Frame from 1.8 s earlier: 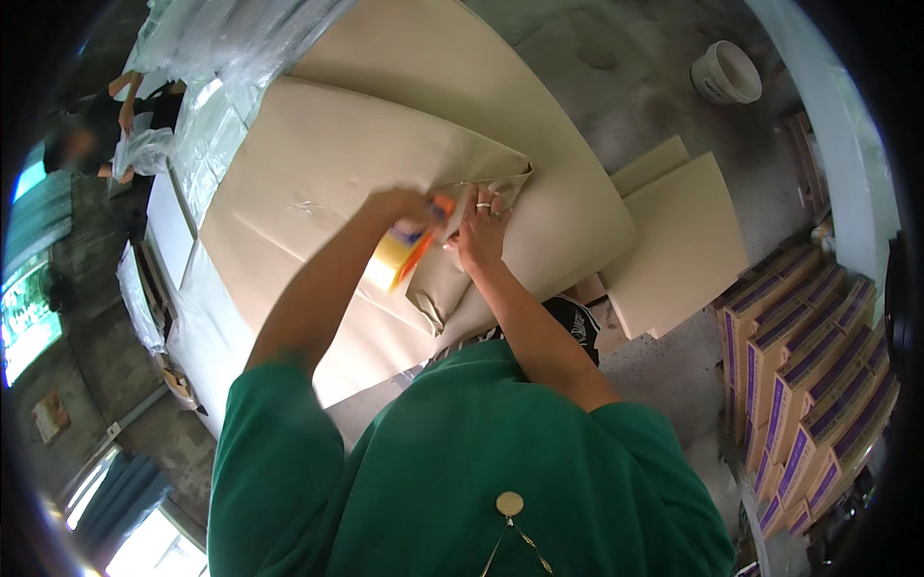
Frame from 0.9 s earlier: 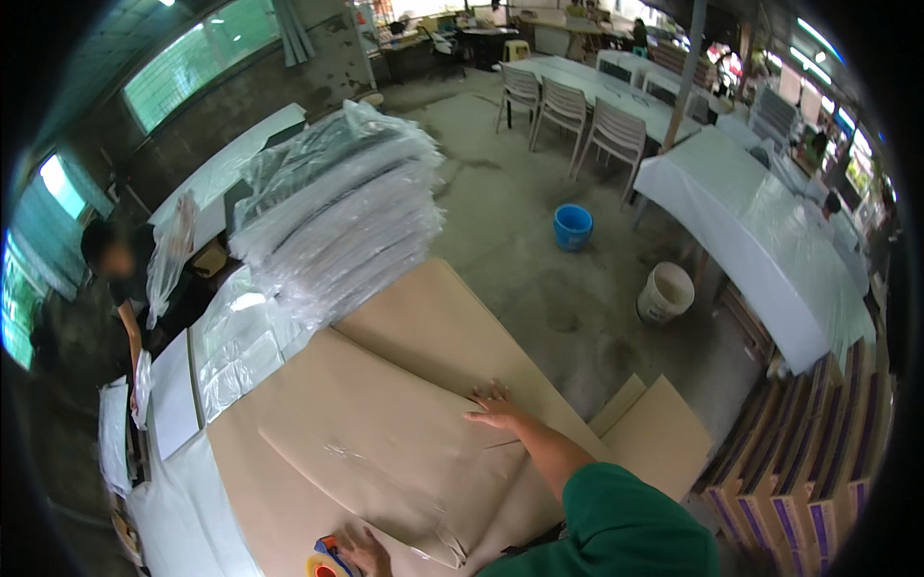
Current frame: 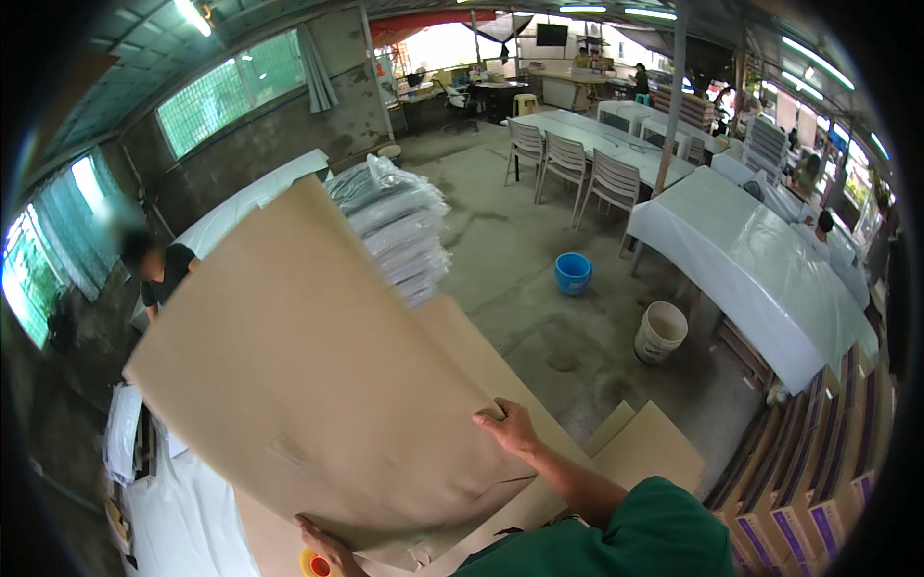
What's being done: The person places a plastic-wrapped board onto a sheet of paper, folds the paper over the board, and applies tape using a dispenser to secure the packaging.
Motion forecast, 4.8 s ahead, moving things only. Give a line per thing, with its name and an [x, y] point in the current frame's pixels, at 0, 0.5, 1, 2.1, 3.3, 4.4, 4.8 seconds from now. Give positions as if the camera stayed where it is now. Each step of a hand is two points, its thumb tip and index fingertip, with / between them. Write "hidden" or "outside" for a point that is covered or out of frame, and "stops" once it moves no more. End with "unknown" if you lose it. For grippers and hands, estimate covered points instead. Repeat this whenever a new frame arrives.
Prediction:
brown paper-wrapped board: [325, 382] [389, 418] [404, 403] [467, 454] [441, 477] [429, 467] [444, 447]
left hand: [292, 520]/[304, 506] [286, 522]/[285, 493] [276, 510]/[279, 482] [442, 533]/[452, 535] [424, 555]/[431, 558] [465, 542]/[443, 521] [488, 505]/[480, 480]
right hand: [474, 420]/[489, 420] [515, 395]/[517, 353] [528, 392]/[530, 348] [516, 414]/[526, 392] [529, 455]/[533, 460] [520, 489]/[488, 466] [521, 478]/[527, 440]

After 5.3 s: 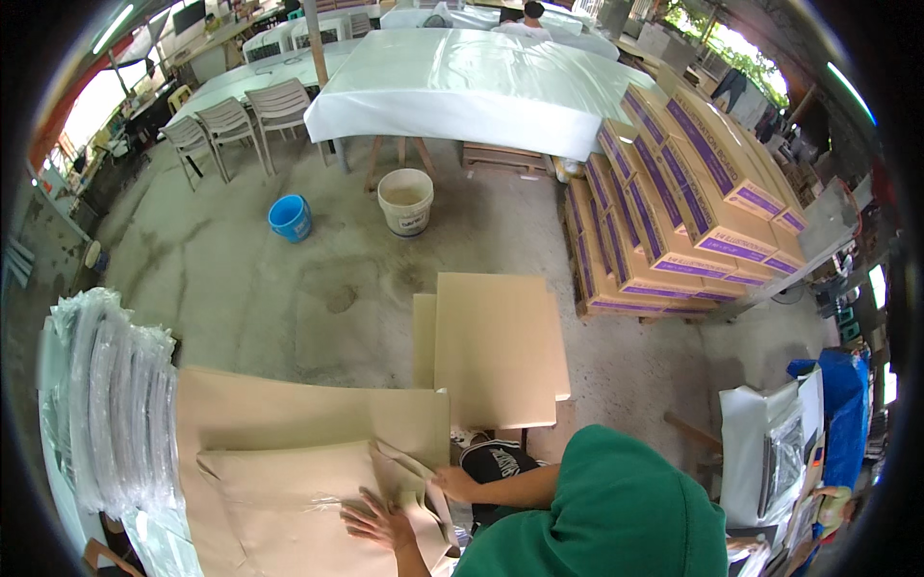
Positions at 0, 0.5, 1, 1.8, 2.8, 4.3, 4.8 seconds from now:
brown paper-wrapped board: [303, 512] [316, 503] [316, 506] [317, 509] [318, 497] [318, 506] [314, 506]
orange and blue tape dispenser: outside outside outside outside [363, 549] outside outside
left hand: [389, 502]/[358, 493] [423, 547]/[400, 535] [408, 532]/[410, 544] outside [374, 524]/[363, 531] outside outside
right hand: [428, 487]/[433, 485] [399, 485]/[427, 494] [360, 484]/[367, 472] [379, 499]/[346, 442] [377, 497]/[356, 443] [379, 498]/[341, 450] [329, 431]/[323, 402]

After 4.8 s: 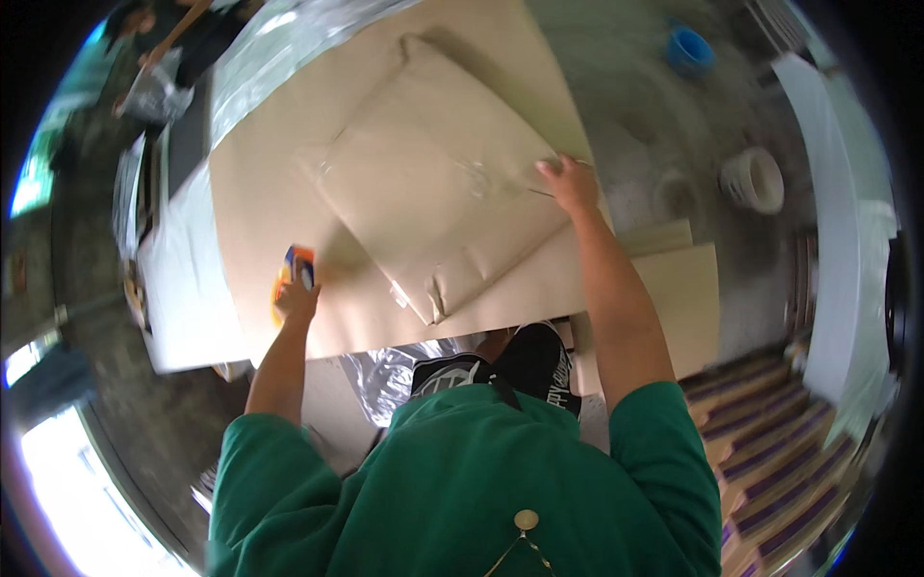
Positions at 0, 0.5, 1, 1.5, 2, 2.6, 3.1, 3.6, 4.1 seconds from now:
brown paper-wrapped board: [433, 176] [428, 188] [308, 248] [341, 165] [331, 127] [649, 201] [709, 328] [651, 307] [645, 304]
left hand: [320, 292]/[300, 263] [384, 290]/[391, 276] [185, 377]/[213, 351] [157, 320]/[166, 261] [258, 246]/[270, 222] [435, 181]/[451, 181] [684, 256]/[655, 257] [620, 262]/[616, 233] [538, 369]/[539, 358]
right hand: [536, 167]/[562, 150] [550, 153]/[566, 165] [691, 113]/[614, 66] [519, 85]/[496, 91] [529, 95]/[514, 91] [678, 352]/[662, 329] [689, 418]/[677, 400] [625, 367]/[623, 374] [637, 347]/[650, 337]

